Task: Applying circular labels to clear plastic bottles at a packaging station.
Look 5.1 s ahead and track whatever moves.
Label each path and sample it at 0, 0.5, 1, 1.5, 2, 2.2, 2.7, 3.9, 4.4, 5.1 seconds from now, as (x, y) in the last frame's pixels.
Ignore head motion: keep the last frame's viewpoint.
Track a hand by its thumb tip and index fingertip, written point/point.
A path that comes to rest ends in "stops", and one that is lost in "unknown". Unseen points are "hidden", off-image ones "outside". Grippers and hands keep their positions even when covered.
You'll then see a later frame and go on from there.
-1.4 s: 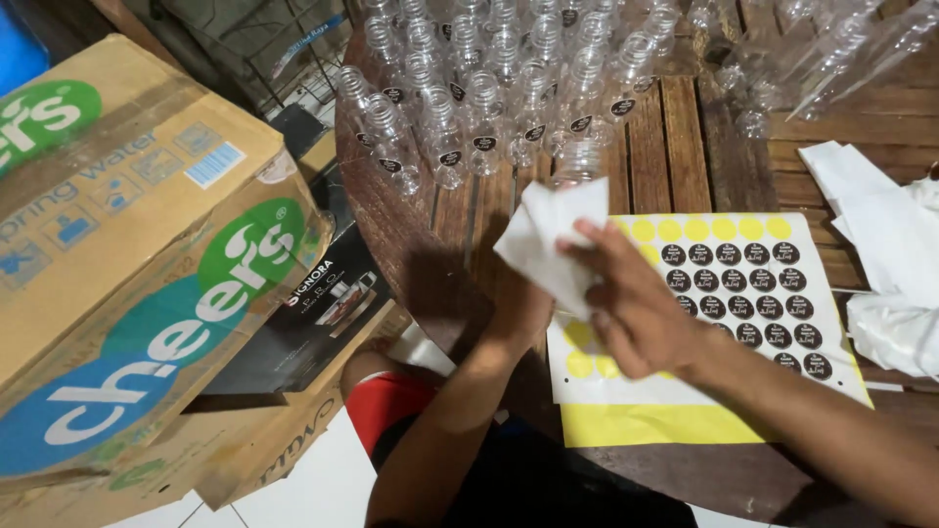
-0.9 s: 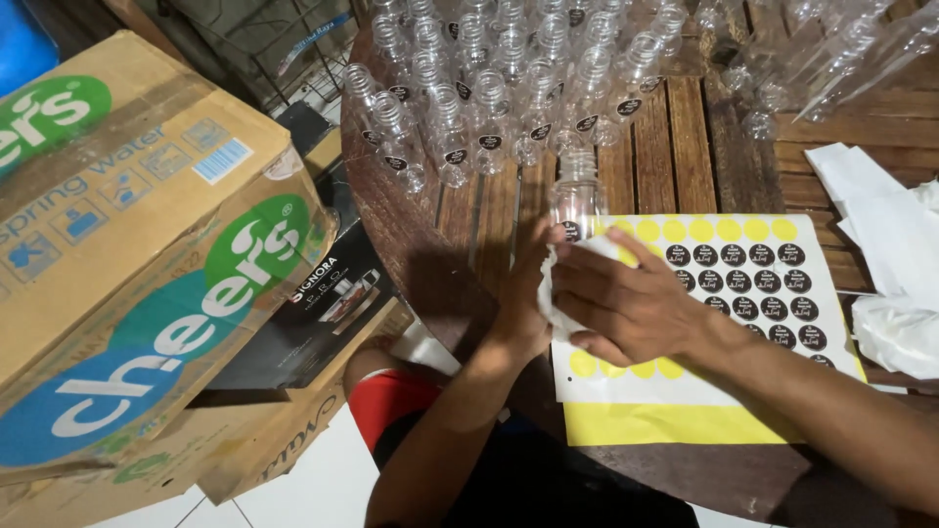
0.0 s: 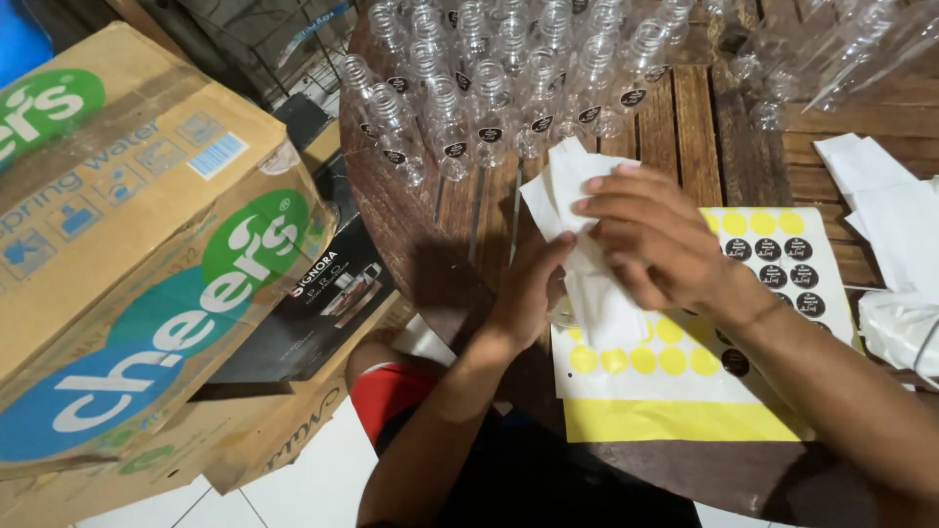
clear plastic bottle with round black label: (572, 257) (584, 261) (582, 264) (578, 265) (573, 254) (570, 258) (567, 250) (577, 267) (578, 269) (546, 241)
white tissue: (584, 235) (599, 202) (585, 182) (574, 218) (565, 225) (563, 200) (550, 222) (586, 261) (586, 249) (700, 168)
left hand: (579, 222)/(583, 229) (582, 235)/(593, 221) (541, 219)/(587, 217) (583, 236)/(579, 202) (552, 244)/(570, 248) (575, 250)/(569, 239) (551, 251)/(567, 230) (551, 240)/(586, 218) (561, 266)/(560, 217) (514, 238)/(559, 205)
right hand: (611, 265)/(582, 245) (582, 276)/(549, 235) (576, 263)/(543, 223) (547, 303)/(524, 282) (533, 336)/(514, 319) (521, 336)/(502, 322) (529, 306)/(508, 288) (569, 211)/(533, 199) (572, 189)/(582, 211) (700, 94)/(665, 113)

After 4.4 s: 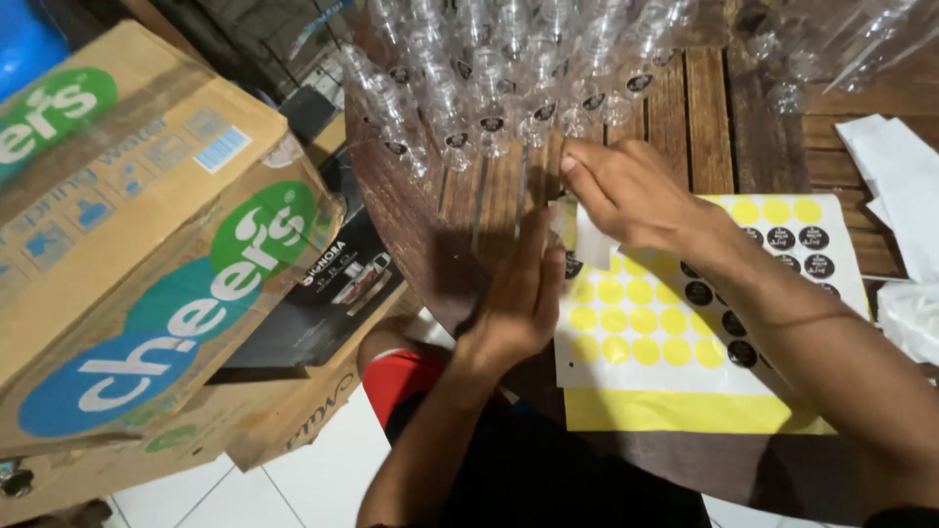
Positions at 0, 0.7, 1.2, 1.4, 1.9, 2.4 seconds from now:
clear plastic bottle with round black label: (577, 255) (544, 227) (542, 221) (526, 216) (490, 214) (499, 221)
white tissue: (587, 235) (704, 150) (584, 213) (573, 229) (566, 215) (593, 228)
left hand: (559, 252)/(560, 202) (509, 224)/(559, 190) (583, 236)/(543, 177) (574, 231)/(539, 180) (559, 226)/(485, 173) (533, 240)/(502, 171)
right hand: (573, 173)/(584, 196) (705, 71)/(667, 92) (624, 207)/(576, 133) (569, 236)/(572, 131) (571, 219)/(555, 173) (574, 225)/(574, 227)

